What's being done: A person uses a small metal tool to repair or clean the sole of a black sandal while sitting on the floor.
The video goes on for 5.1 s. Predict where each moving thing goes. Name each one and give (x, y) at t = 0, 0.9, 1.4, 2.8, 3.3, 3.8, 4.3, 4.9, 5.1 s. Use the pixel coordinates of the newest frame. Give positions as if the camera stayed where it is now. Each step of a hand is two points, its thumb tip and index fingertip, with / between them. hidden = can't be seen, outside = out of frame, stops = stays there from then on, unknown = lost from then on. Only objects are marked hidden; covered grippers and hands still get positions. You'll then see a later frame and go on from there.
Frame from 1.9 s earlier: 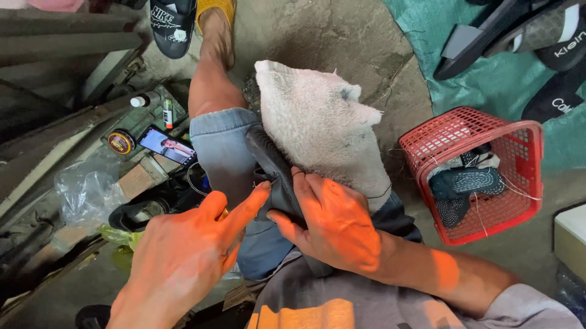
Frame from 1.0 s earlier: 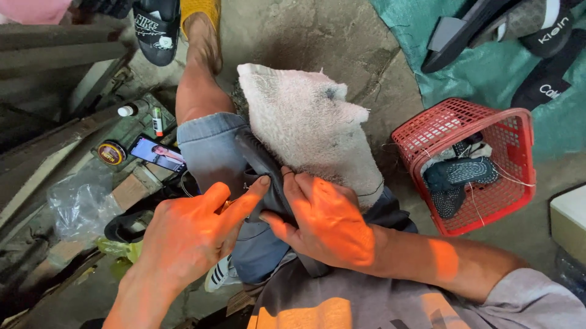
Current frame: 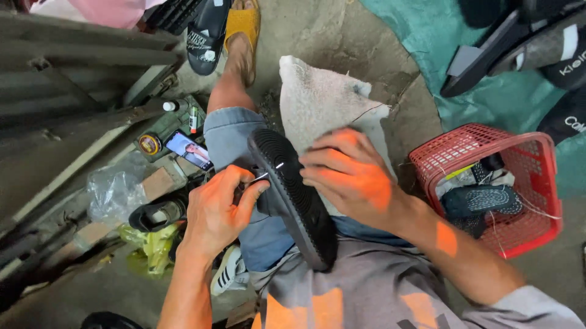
small metal stitching awl: (249, 183) (248, 182) (259, 179) (234, 199) (248, 188) (254, 234) (259, 195) (256, 209) (252, 205)
black thread: (359, 117) (346, 128) (366, 129) (371, 144) (259, 159) (262, 158) (260, 159) (368, 180) (370, 180)
left hand: (262, 185)/(246, 185) (262, 183)/(251, 181) (272, 184)/(255, 182) (252, 197)/(232, 215) (254, 179)/(261, 165) (271, 219)/(275, 218) (267, 184)/(264, 172) (265, 201)/(249, 222) (279, 203)/(259, 212)
right hand: (305, 178)/(306, 170) (306, 181)/(300, 173) (314, 161)/(299, 163) (341, 191)/(325, 188) (310, 207)/(303, 173) (307, 208)/(305, 160) (303, 208)/(305, 162) (296, 213)/(300, 169) (296, 212)/(297, 168)

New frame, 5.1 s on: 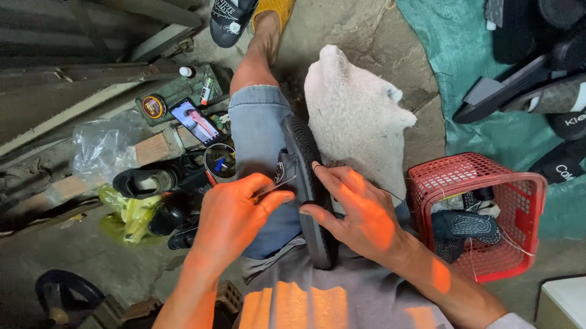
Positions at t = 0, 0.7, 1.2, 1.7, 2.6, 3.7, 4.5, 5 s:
black slide sandal: (307, 190) (312, 189) (314, 190) (314, 190) (312, 188) (307, 191) (307, 198) (302, 201)
small metal stitching awl: (262, 194) (255, 252) (258, 254) (275, 267) (267, 178) (256, 206) (265, 232) (258, 249)
black thread: (388, 192) (298, 194) (364, 184) (361, 182) hidden (386, 189) stops
left hand: (290, 196)/(268, 201) (283, 261)/(268, 266) (292, 268)/(281, 269) (301, 269)/(294, 273) (295, 163)/(294, 150) (277, 187)/(271, 193) (292, 215)/(280, 187) (278, 242)/(290, 226)
right hand: (306, 209)/(317, 166) (316, 209)/(327, 166) (414, 213)/(407, 207) (421, 165)/(425, 157) (330, 174)/(323, 152) (320, 185)/(311, 157) (311, 207)/(317, 169) (306, 209)/(307, 175)

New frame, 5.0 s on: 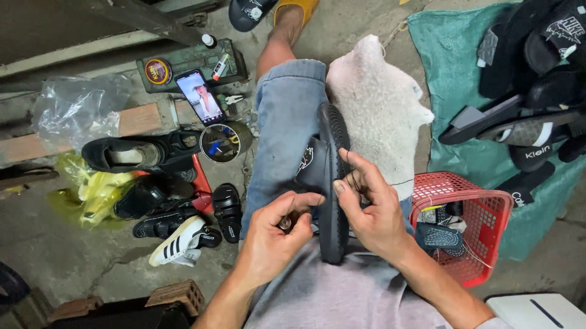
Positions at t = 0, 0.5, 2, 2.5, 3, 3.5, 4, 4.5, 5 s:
black slide sandal: (330, 181) (332, 179) (337, 171) (335, 172) (337, 169) (337, 170) (334, 169) (334, 176) (318, 180)
small metal stitching awl: (286, 222) (328, 236) (305, 171) (300, 173) (299, 165) (299, 164) (312, 149) (302, 147) (287, 150)
black thread: (401, 183) (385, 185) (411, 187) stops
left hand: (307, 217)/(323, 201) (309, 222)/(320, 219) (297, 184)/(330, 162) (292, 188)/(326, 163) (304, 185)/(334, 153) (299, 186)/(331, 154) (298, 165)/(343, 150) (292, 147)/(318, 143) (286, 156)/(302, 148)
right hand: (340, 186)/(345, 153) (347, 176)/(346, 153) (340, 179)/(358, 144) (338, 179)/(355, 144) (324, 183)/(363, 146) (325, 180)/(364, 145) (325, 183)/(363, 146) (338, 178)/(359, 150) (381, 121)/(387, 130)

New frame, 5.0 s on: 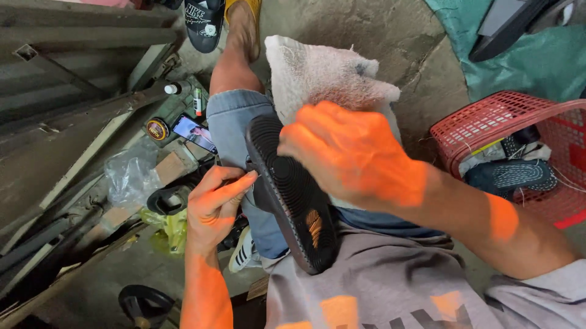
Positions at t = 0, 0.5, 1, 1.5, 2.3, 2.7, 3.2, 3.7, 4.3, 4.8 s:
black slide sandal: (289, 194) (290, 189) (292, 187) (295, 194) (292, 195) (296, 190) (298, 185) stops
small metal stitching awl: (240, 183) (244, 179) (252, 172) (250, 179) (243, 181) (261, 172) (247, 176) (224, 220) (234, 191) (249, 176)
black thread: (394, 168) (394, 168) (394, 168) (364, 75) (383, 129) (384, 121) (263, 171) (257, 179) (253, 151) (279, 196)
left hand: (243, 188)/(253, 176) (245, 188)/(249, 171) (241, 183)/(274, 164) (244, 189)/(261, 174) (241, 183)/(264, 178) (242, 185)/(257, 169) (285, 176)/(228, 190) (250, 224)/(216, 231) (249, 180)/(250, 168) (253, 167)/(243, 176)
right hand: (278, 146)/(297, 146) (382, 51)/(399, 33) (278, 206)/(303, 153) (306, 139)/(296, 145) (301, 161)/(288, 156) (353, 162)/(278, 154) (338, 155)/(286, 154) (328, 165)/(310, 148) (346, 207)/(355, 220) (303, 203)/(311, 148)

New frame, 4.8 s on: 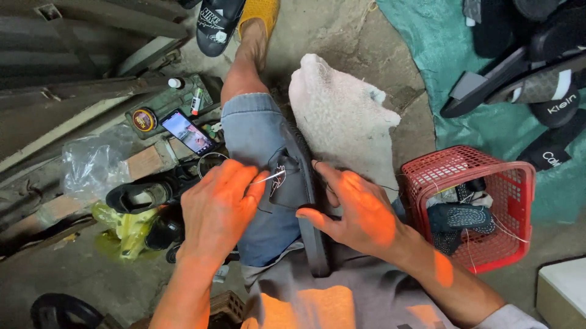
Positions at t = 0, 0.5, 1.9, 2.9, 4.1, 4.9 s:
black slide sandal: (302, 194) (303, 193) (302, 191) (306, 194) (299, 178) (303, 183)
small metal stitching awl: (256, 182) (248, 186) (287, 270) (194, 200) hidden (224, 189)
black thread: (279, 206) (276, 204) (366, 138) (260, 184) stops
left hand: (262, 174)/(250, 181) (263, 177)/(273, 177) (302, 246)/(308, 235) (199, 199)/(205, 192) (165, 131)/(161, 118) (229, 193)/(225, 182)
right hand: (302, 215)/(318, 165) (301, 215)/(317, 162) (330, 183)/(324, 163) (303, 230)/(323, 168) (309, 215)/(315, 151) (304, 215)/(319, 155)

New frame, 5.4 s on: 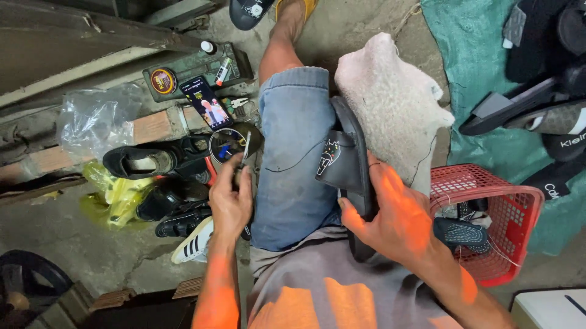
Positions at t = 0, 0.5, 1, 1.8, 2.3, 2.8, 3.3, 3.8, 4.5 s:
black slide sandal: (350, 175) (337, 175) (346, 179) (347, 175) (347, 174) (346, 171) (347, 169) (345, 171) (340, 168)
small metal stitching awl: (243, 163) (259, 181) (296, 188) (294, 190) (294, 189) (292, 182) (294, 177) (298, 178) (285, 184)
left hand: (246, 170)/(243, 156) (255, 197)/(256, 178) (292, 194)/(320, 178) (289, 195)/(324, 178) (289, 202)/(325, 176) (291, 202)/(328, 167) (274, 201)/(333, 166) (282, 200)/(334, 165) (274, 205)/(323, 169)
right hand: (345, 203)/(368, 157) (332, 209)/(360, 162) (341, 184)/(359, 147) (339, 182)/(361, 144) (338, 182)/(362, 143) (328, 195)/(367, 153) (332, 192)/(367, 152) (331, 191)/(365, 152) (331, 196)/(363, 151)

